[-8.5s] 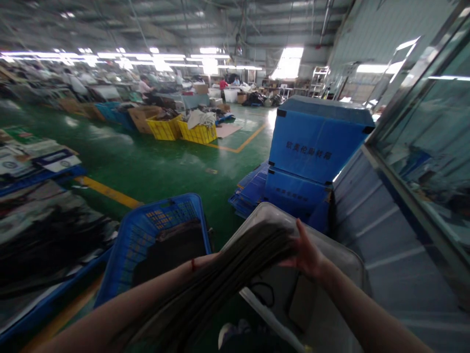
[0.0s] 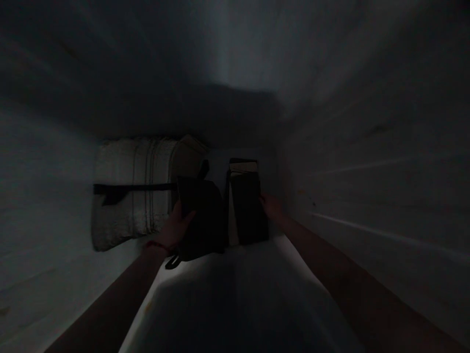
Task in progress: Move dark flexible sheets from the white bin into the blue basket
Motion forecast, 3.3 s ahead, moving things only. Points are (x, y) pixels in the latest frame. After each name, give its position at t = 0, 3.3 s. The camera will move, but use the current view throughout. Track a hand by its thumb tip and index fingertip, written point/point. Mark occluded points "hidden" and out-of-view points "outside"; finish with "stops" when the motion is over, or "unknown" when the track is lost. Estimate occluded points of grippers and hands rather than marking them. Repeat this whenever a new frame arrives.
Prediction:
left hand: (197, 211)/(189, 197) (199, 226)/(188, 210)

